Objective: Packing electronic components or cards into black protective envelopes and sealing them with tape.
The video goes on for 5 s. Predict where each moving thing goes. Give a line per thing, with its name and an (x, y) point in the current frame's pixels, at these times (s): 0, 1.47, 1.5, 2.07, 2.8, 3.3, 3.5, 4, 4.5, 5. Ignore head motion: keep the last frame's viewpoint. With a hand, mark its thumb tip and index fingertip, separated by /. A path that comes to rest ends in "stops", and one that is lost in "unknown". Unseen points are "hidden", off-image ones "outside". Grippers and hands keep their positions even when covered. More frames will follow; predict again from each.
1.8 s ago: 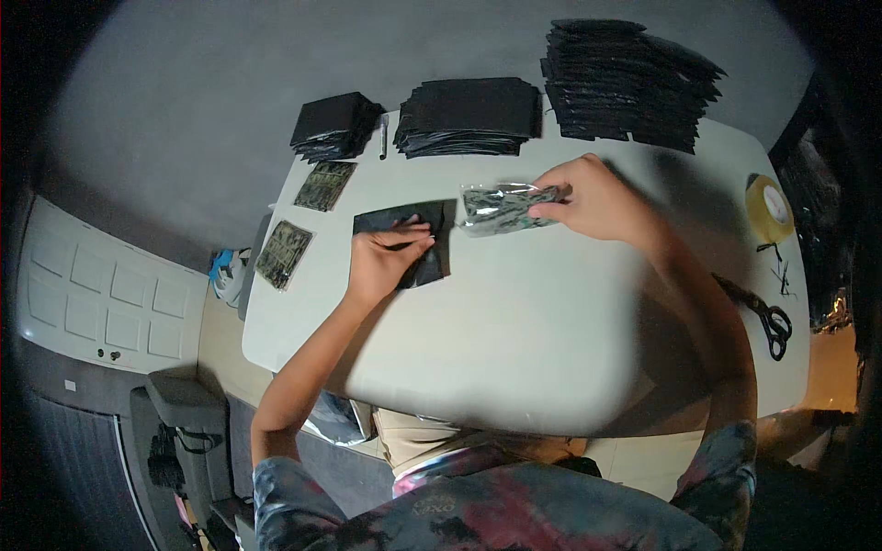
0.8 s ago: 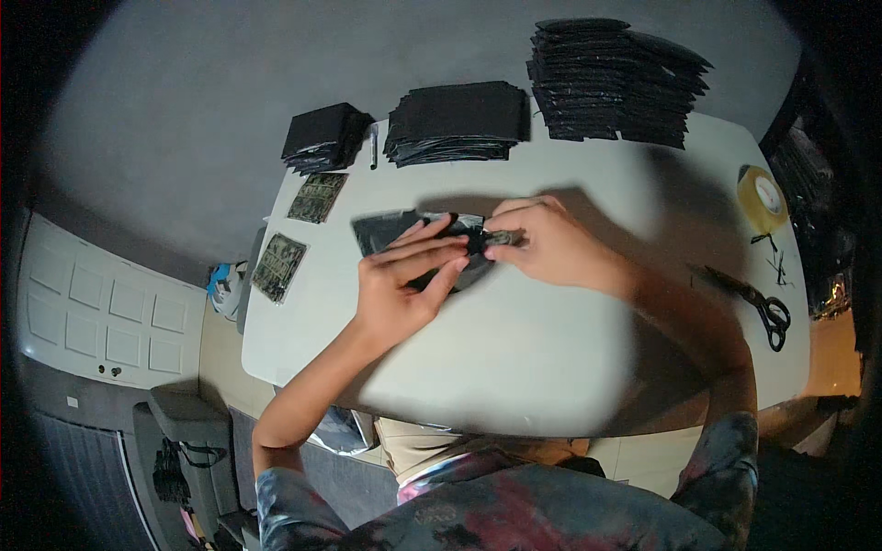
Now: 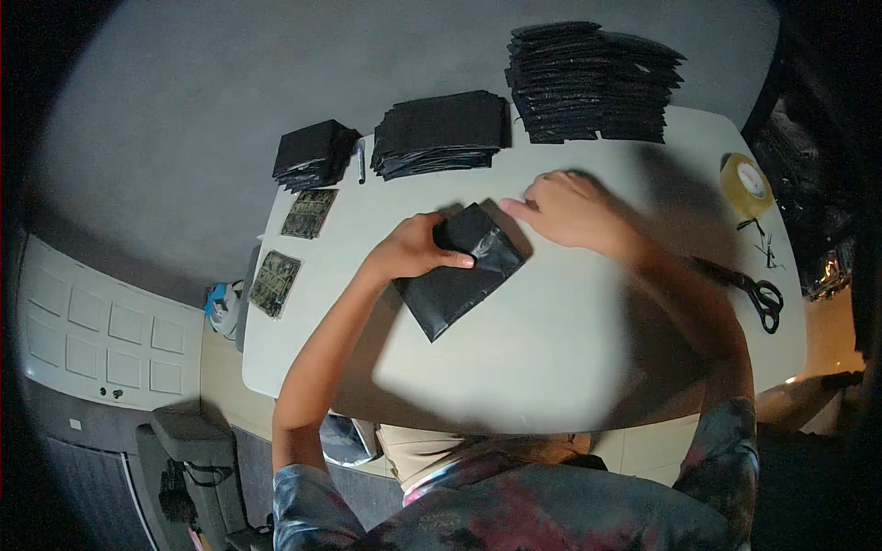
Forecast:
black plastic envelope: (459, 273) (373, 250) (371, 246) (376, 219) (439, 273) (439, 279) (441, 283) (448, 269) (425, 240) (425, 265)
left hand: (473, 265)/(457, 226) (381, 265)/(382, 233) (378, 258)/(377, 231) (383, 260)/(376, 243) (443, 283)/(432, 233) (453, 307)/(429, 241) (418, 274)/(401, 221) (405, 229)/(395, 228) (389, 266)/(366, 250) (374, 288)/(389, 279)
right hand: (512, 210)/(538, 213) (334, 207)/(332, 168) (333, 197)/(333, 151) (403, 239)/(403, 210) (458, 304)/(456, 265) (442, 309)/(440, 256) (440, 248)/(445, 226) (455, 228)/(484, 227) (444, 207)/(450, 186) (450, 276)/(435, 225)

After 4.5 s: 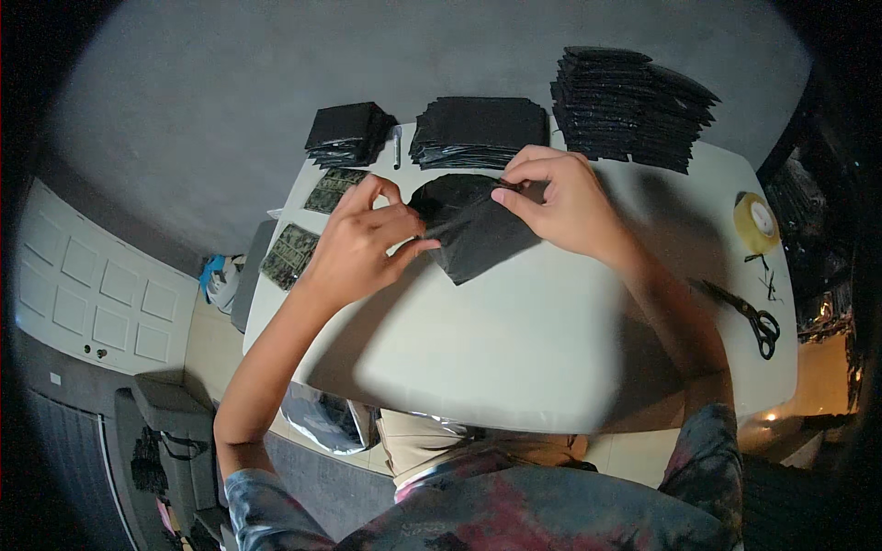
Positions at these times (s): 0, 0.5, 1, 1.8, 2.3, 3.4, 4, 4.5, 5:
black plastic envelope: (471, 229) (471, 253) (472, 254) (466, 250) (472, 281) (468, 249) (455, 218) (446, 215) (449, 208)
left hand: (431, 250)/(411, 231) (414, 270)/(434, 261) (429, 269)/(431, 255) (410, 266)/(406, 243) (417, 274)/(411, 247) (415, 246)/(412, 240) (406, 254)/(398, 234) (384, 241)/(380, 231) (379, 235)/(388, 220)
right hand: (494, 200)/(501, 182) (493, 267)/(486, 216) (499, 258)/(508, 235) (507, 247)/(504, 223) (512, 257)/(516, 243) (496, 233)/(511, 229) (509, 260)/(519, 243) (496, 278)/(519, 260) (513, 228)/(507, 209)

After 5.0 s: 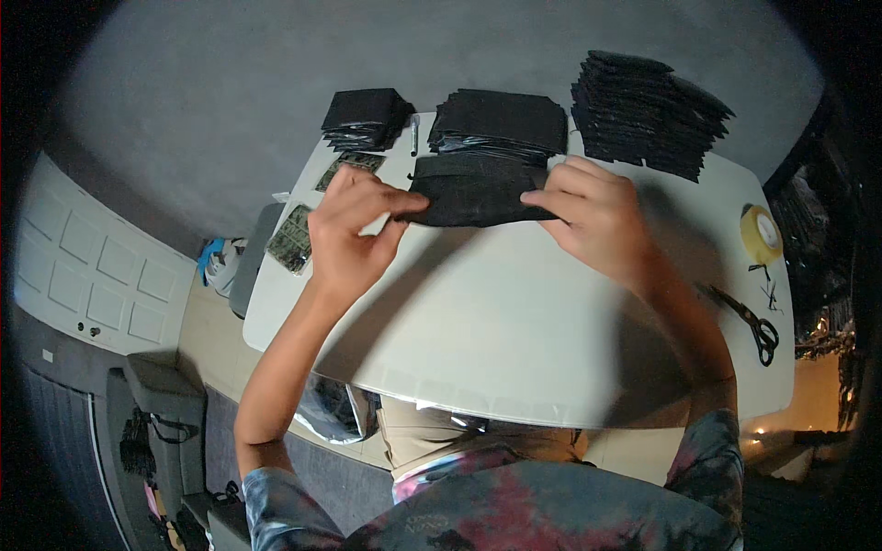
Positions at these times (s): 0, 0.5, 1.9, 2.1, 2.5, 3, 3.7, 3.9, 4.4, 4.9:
black plastic envelope: (477, 193) (468, 256) (467, 243) (471, 250) (467, 259) (469, 256) (470, 250) (470, 248) (469, 240) (467, 241)
left hand: (402, 215)/(414, 200) (431, 298)/(446, 274) (439, 283)/(449, 263) (450, 300)/(463, 242) (445, 305)/(457, 223) (444, 310)/(468, 265) (439, 297)/(459, 274) (432, 295)/(446, 280) (442, 288)/(438, 278) (443, 274)/(427, 267)
right hand: (538, 218)/(534, 198) (515, 298)/(497, 273) (494, 293)/(478, 254) (509, 292)/(496, 266) (496, 314)/(472, 222) (495, 315)/(473, 224) (512, 298)/(511, 286) (512, 296)/(499, 278) (506, 284)/(505, 273) (500, 260)/(512, 253)

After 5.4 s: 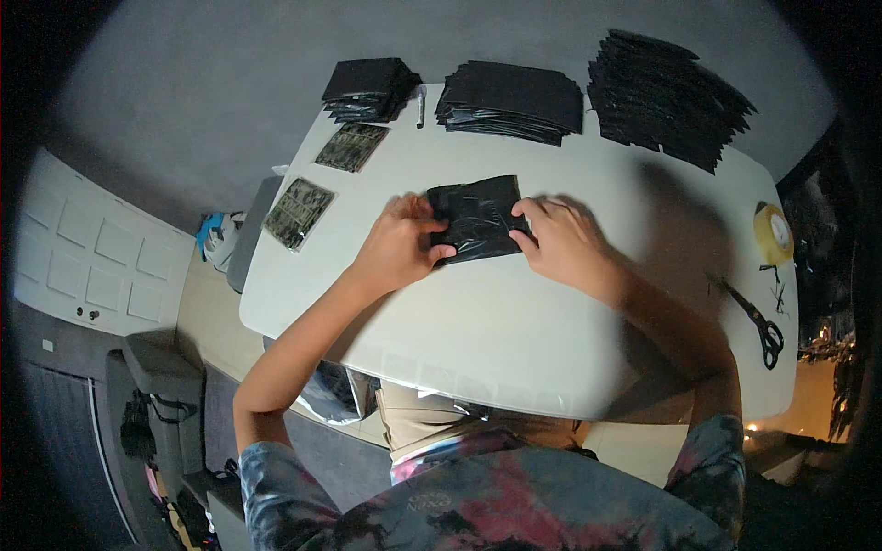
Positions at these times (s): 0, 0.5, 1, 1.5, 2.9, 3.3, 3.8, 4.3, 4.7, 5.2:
black plastic envelope: (477, 219) (468, 223) (470, 225) (474, 223) (491, 218) (485, 221) (486, 200) (491, 202) (496, 203) (498, 206)
piece of clear tape: hidden hidden hidden hidden (302, 349) (299, 344) (515, 251) (508, 211) (509, 205) (501, 208)
left hand: (448, 254)/(440, 225) (453, 252)/(449, 199) (447, 243)/(449, 208) (444, 241)/(450, 207) (287, 347)/(305, 353) (283, 339)/(284, 339) (509, 255)/(498, 249) (494, 205)/(493, 212) (490, 198)/(487, 209) (483, 191)/(489, 177)
right hand: (523, 237)/(523, 219) (467, 239)/(463, 192) (472, 236)/(465, 195) (492, 236)/(472, 227) (511, 220)/(490, 208) (501, 223)/(483, 214) (506, 221)/(484, 185) (505, 219)/(495, 181) (523, 181)/(523, 176) (530, 167)/(540, 165)

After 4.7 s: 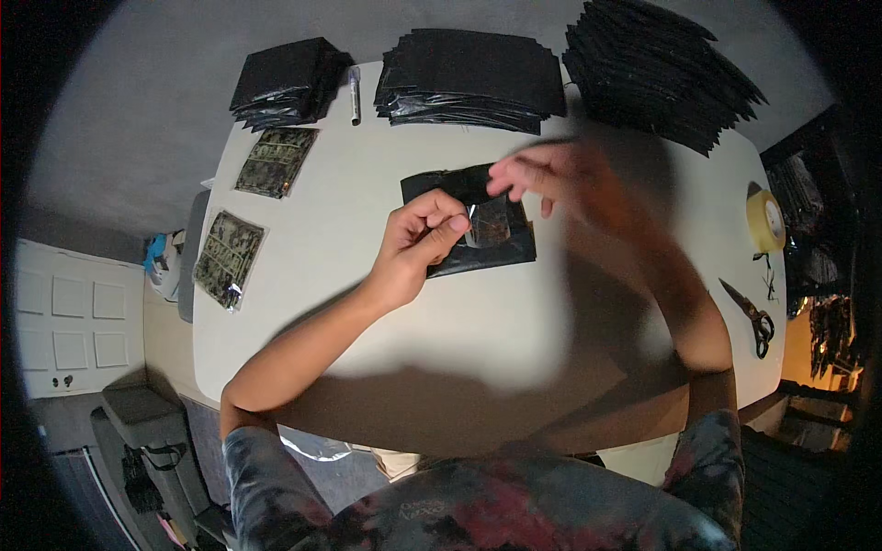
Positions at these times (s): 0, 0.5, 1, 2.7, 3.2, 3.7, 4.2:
piece of clear tape: (488, 225) (476, 225) (466, 226) (466, 218) hidden hidden hidden
left hand: (463, 219)/(460, 232) (450, 206)/(456, 185) (415, 237)/(439, 175) (428, 243)/(453, 179) (374, 155)/(405, 137) (414, 203)/(426, 175) (431, 194)/(416, 181)
right hand: (502, 189)/(498, 176) (526, 191)/(538, 185) (474, 221)/(481, 230) (494, 273)/(481, 239) (465, 187)/(463, 146) (432, 261)/(429, 194) (524, 194)/(533, 170)

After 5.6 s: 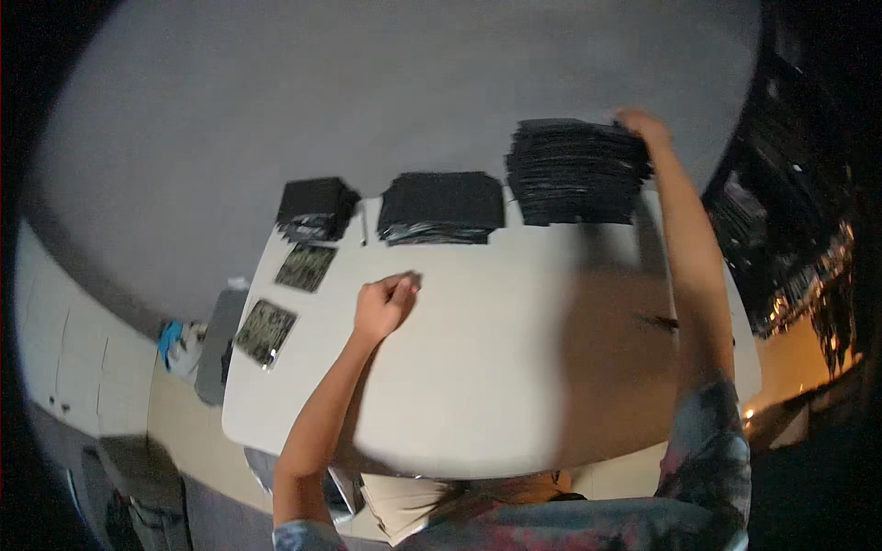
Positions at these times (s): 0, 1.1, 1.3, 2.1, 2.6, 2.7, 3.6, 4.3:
black plastic envelope: hidden (439, 279) (445, 281) (447, 279) (448, 278) (442, 278) (383, 307) (399, 313)
left hand: (409, 280)/(413, 290) (386, 273)/(388, 286) (441, 261)/(443, 259) (458, 289)/(435, 249) (458, 289)/(431, 247) (439, 285)/(402, 244) (420, 331)/(409, 311) (456, 326)/(448, 317)
right hand: (614, 111)/(631, 114) (436, 326)/(441, 315) (445, 295)/(445, 260) (448, 317)/(468, 254) (449, 315)/(473, 253) (441, 310)/(468, 251) (476, 293)/(486, 286) (719, 344)/(709, 315)

